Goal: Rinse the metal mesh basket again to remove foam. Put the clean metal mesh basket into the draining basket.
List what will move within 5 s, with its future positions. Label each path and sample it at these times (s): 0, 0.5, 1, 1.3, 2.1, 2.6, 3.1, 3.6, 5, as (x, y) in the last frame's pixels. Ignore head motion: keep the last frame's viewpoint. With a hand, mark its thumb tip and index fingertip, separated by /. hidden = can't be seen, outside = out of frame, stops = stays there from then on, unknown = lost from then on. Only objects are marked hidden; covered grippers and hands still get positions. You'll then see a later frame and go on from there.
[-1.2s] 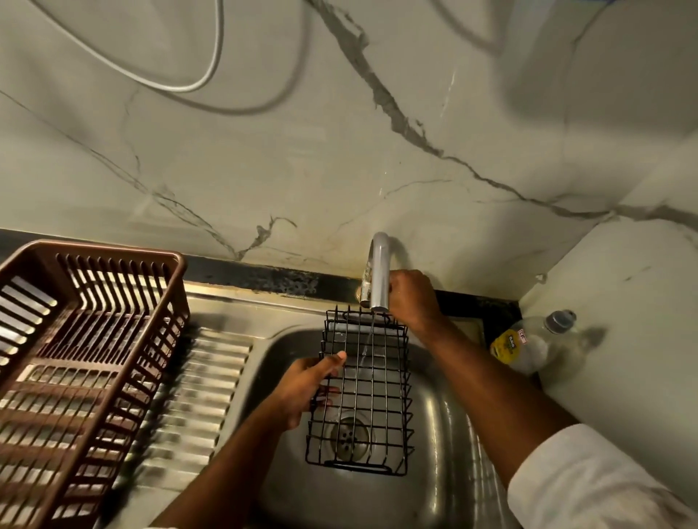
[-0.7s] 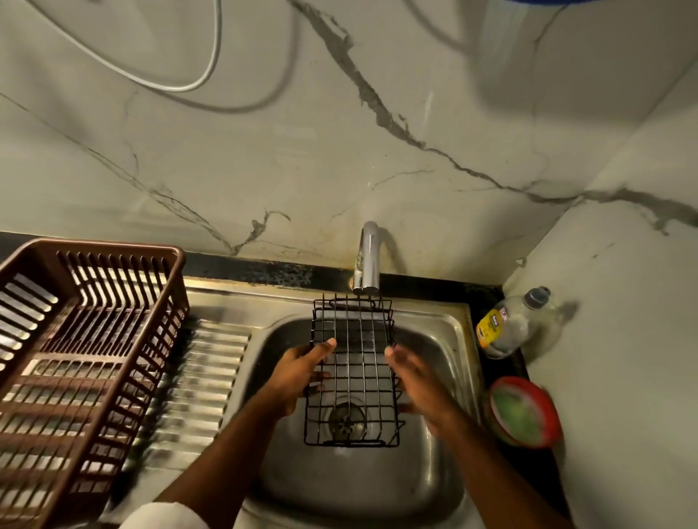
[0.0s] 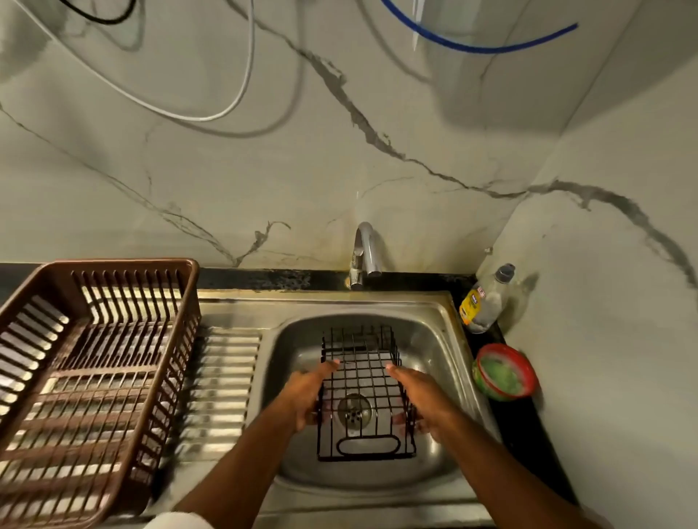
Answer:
black wire mesh basket: (364, 393) (366, 383) (378, 372) (378, 369) (371, 365) (362, 363) (363, 374) (362, 381) (45, 375)
left hand: (339, 362)/(335, 381) (343, 358)/(329, 358) (350, 354)/(332, 350) (348, 352)/(328, 351) (337, 356)/(319, 347) (337, 349)/(314, 344) (337, 358)/(330, 360) (337, 358)/(327, 368) outside/(9, 356)
right hand: (390, 363)/(391, 370) (391, 366)/(394, 366) (387, 364)/(395, 323) (374, 354)/(385, 324) (324, 357)/(332, 314) (398, 346)/(402, 329) (385, 360)/(394, 347) (387, 370)/(398, 352) (45, 344)/(130, 323)

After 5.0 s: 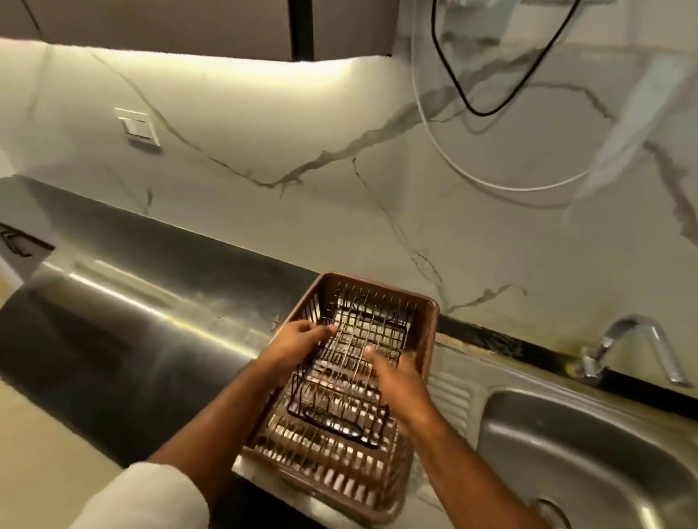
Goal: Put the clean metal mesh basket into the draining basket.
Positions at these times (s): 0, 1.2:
black wire mesh basket: (351, 365) (337, 380)
left hand: (333, 328)/(329, 340) (325, 350)/(315, 346)
right hand: (369, 343)/(404, 344) (353, 366)/(389, 368)

